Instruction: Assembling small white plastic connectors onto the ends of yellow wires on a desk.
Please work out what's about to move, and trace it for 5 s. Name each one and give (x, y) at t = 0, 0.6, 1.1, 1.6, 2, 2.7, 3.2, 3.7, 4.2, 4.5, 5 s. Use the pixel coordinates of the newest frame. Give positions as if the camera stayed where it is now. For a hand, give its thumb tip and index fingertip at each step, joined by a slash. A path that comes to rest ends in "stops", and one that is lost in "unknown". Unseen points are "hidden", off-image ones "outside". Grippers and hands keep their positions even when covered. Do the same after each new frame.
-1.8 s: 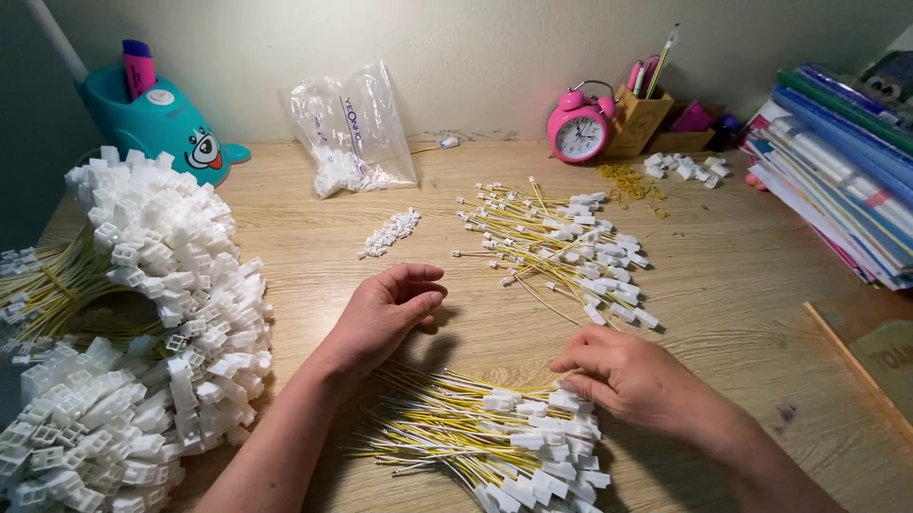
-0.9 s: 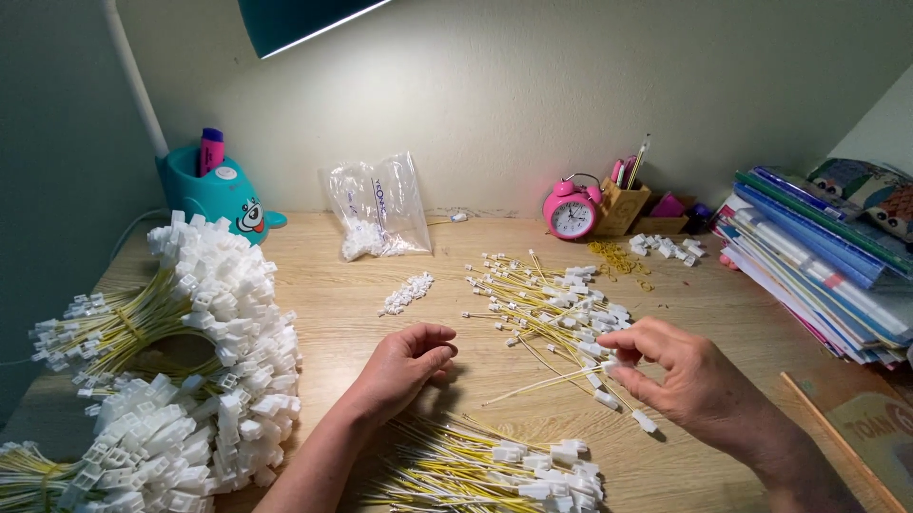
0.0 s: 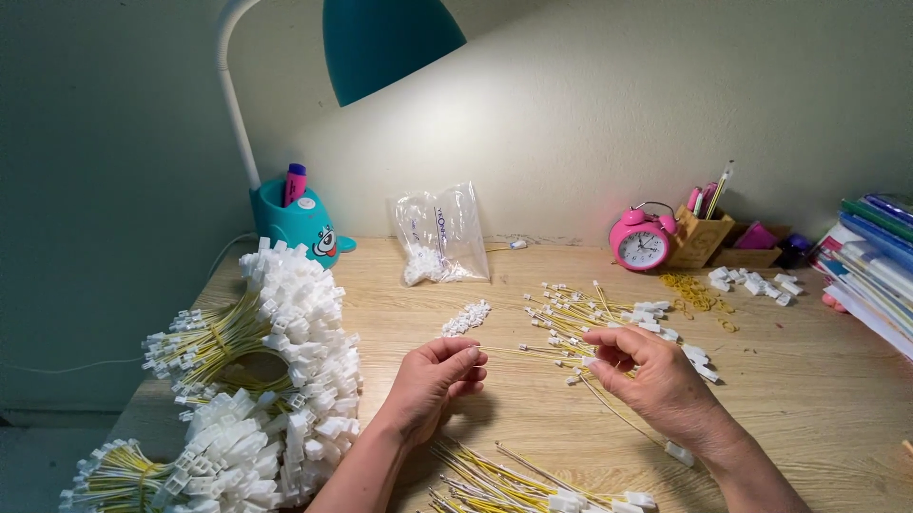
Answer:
yellow and white wire with plug: (539, 355) (526, 375) (496, 351) (496, 354) (499, 352) (496, 350) (499, 350) stops
small white connector: hidden hidden hidden hidden (464, 327) (475, 338) (480, 341) (482, 343) (486, 347) (487, 346) (493, 351)
left hand: (478, 352)/(478, 348) (478, 350)/(480, 354) (484, 356)/(485, 360) (454, 339)/(456, 331) (462, 339)/(460, 338) (471, 336)/(473, 334) (478, 339)/(482, 342) (480, 341)/(483, 341) (482, 344)/(487, 345) (482, 345)/(484, 341) (490, 350)/(489, 350)
right hand: (594, 365)/(584, 339) (545, 373)/(544, 362) (496, 340)/(501, 351) (499, 351)/(496, 353) (502, 352)/(500, 353) (497, 349)/(495, 357) (500, 348)/(499, 361) (502, 347)/(506, 364) (504, 349)/(512, 367) stops

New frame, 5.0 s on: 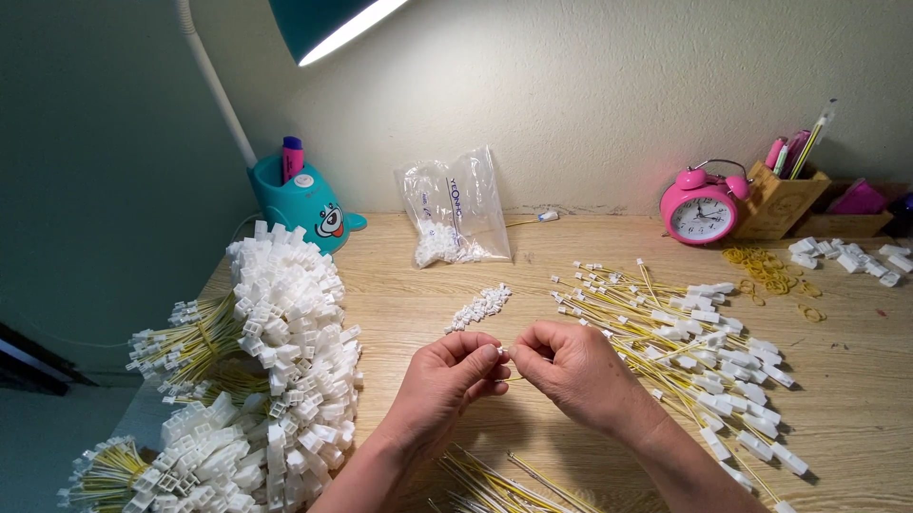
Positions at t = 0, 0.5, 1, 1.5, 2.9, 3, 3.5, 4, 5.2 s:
yellow and white wire with plug: (514, 355) (503, 352) (510, 343) (508, 342) (510, 344) (511, 344) (505, 342) (506, 344) (578, 372)
small white connector: (501, 351) (487, 341) (487, 338) (494, 341) (496, 342) (496, 342) (492, 341) (497, 342) (500, 353)
left hand: (496, 350)/(497, 349) (479, 337)/(475, 327) (480, 339)/(474, 326) (486, 341)/(481, 330) (490, 345)/(485, 333) (490, 344)/(485, 332) (487, 339)/(482, 330) (491, 344)/(490, 327) (494, 360)/(501, 326)
right hand: (513, 351)/(525, 374) (507, 348)/(516, 369) (511, 344)/(521, 360) (510, 341)/(521, 359) (514, 340)/(529, 364) (511, 343)/(525, 362) (500, 345)/(513, 361) (501, 347)/(512, 360) (633, 391)/(628, 381)

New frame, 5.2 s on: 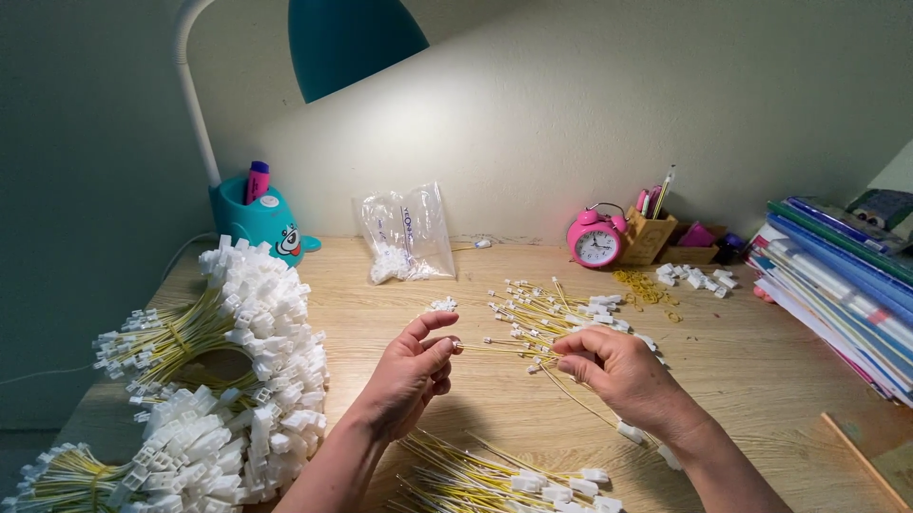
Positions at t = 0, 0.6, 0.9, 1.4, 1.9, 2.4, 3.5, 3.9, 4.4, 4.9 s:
yellow and white wire with plug: (519, 351) (528, 356) (528, 356) (551, 352) hidden hidden hidden hidden hidden hidden
small white connector: (456, 343) (464, 347) (464, 351) (489, 340) (487, 341) (487, 341) hidden hidden hidden hidden
yellow and white wire with plug: hidden hidden hidden hidden (530, 465) (545, 389) (494, 347) (491, 357) (449, 346) (454, 353)
left hand: (455, 344)/(458, 319) (462, 350)/(459, 320) (461, 350)/(456, 319) (474, 364)/(471, 335) (465, 369)/(469, 352) (477, 384)/(483, 385) (436, 333)/(443, 340) (442, 338)/(445, 349) (437, 332)/(438, 329) (414, 338)/(407, 329)
right hand: (560, 362)/(555, 356) (577, 374)/(571, 361) (576, 374)/(586, 351) (609, 369)/(613, 357) (594, 483)/(581, 461) (614, 398)/(608, 378) (549, 362)/(547, 351) (513, 370)/(514, 348) (453, 349)/(453, 359) (462, 356)/(459, 363)

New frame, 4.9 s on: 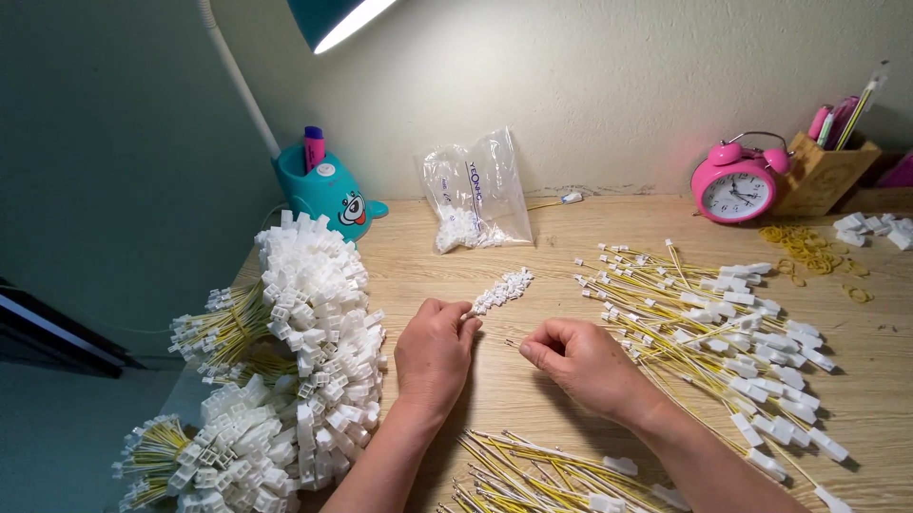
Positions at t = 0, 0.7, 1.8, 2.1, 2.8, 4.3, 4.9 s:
yellow and white wire with plug: (519, 345) (530, 335) (530, 333) (529, 337) (533, 336) (534, 360) (532, 344)
small white connector: (469, 312) (510, 324) (503, 322) (508, 325) (514, 335) (526, 351) (522, 340)
left hand: (476, 320)/(470, 308) (506, 325)/(508, 315) (504, 326)/(506, 311) (506, 327)/(510, 316) (512, 337)/(511, 312) (519, 347)/(520, 322) (516, 340)/(513, 316)
right hand: (528, 349)/(525, 356) (531, 337)/(535, 353) (532, 334)/(525, 342) (530, 339)/(528, 343) (536, 338)/(535, 350) (532, 353)/(546, 371) (534, 340)/(537, 351)

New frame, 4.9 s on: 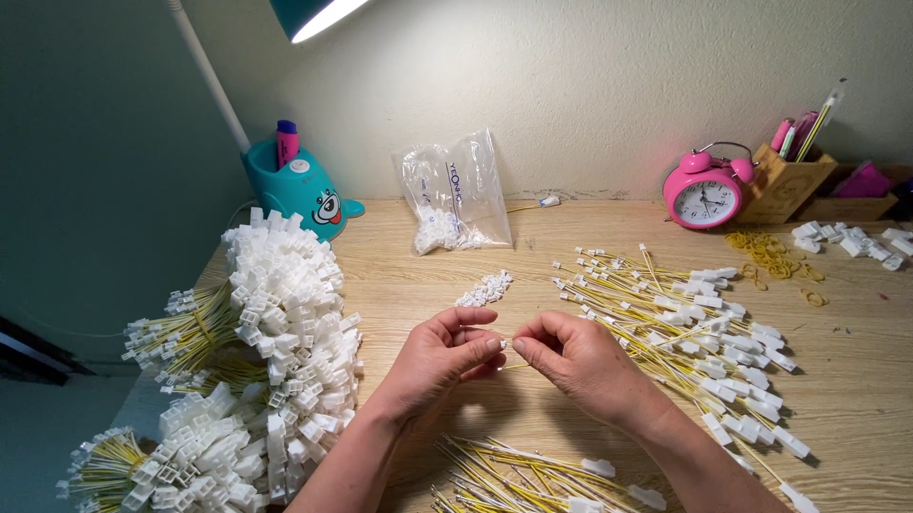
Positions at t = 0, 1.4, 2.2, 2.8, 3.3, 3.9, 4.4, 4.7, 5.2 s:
left hand: (498, 344)/(495, 320) (494, 334)/(488, 311) (496, 337)/(490, 313) (496, 335)/(492, 313) (493, 333)/(488, 308) (493, 333)/(488, 308) (502, 350)/(498, 317) (505, 355)/(503, 322) (508, 359)/(505, 324)
right hand: (516, 344)/(518, 355) (519, 338)/(521, 343) (519, 335)/(524, 343) (517, 328)/(520, 338) (514, 330)/(524, 341) (512, 336)/(520, 342) (516, 356)/(527, 360) (523, 373)/(528, 372) (521, 369)/(531, 367)

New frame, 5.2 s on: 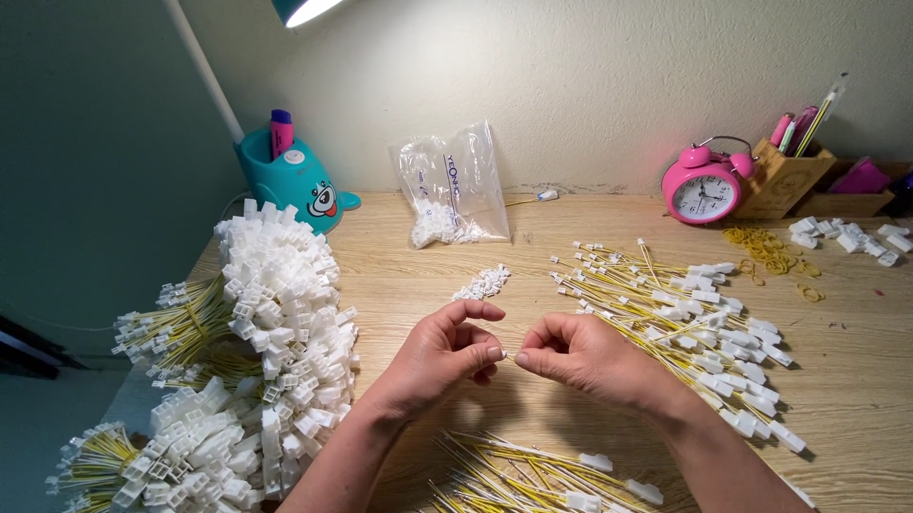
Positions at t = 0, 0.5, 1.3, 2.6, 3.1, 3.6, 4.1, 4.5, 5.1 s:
yellow and white wire with plug: (514, 355) (515, 349) (605, 337) hidden hidden hidden hidden hidden hidden
small white connector: (504, 353) (503, 348) (545, 322) hidden hidden hidden hidden hidden hidden
yellow and white wire with plug: hidden hidden hidden (570, 370) (594, 337) (579, 349) (552, 355) (502, 337) (501, 329)
left hand: (504, 352)/(501, 317) (502, 346)/(498, 311) (511, 351)/(510, 320) (464, 344)/(538, 353) (514, 403)/(531, 383) (495, 336)/(507, 332) (486, 331)/(492, 331) (484, 335)/(492, 340) (454, 311)/(453, 297)
right hand: (518, 361)/(528, 360) (517, 359)/(524, 360) (626, 351)/(621, 343) (651, 379)/(653, 362) (684, 370)/(689, 353) (663, 371)/(667, 355) (615, 387)/(618, 375) (507, 345)/(512, 336) (504, 331)/(504, 337)

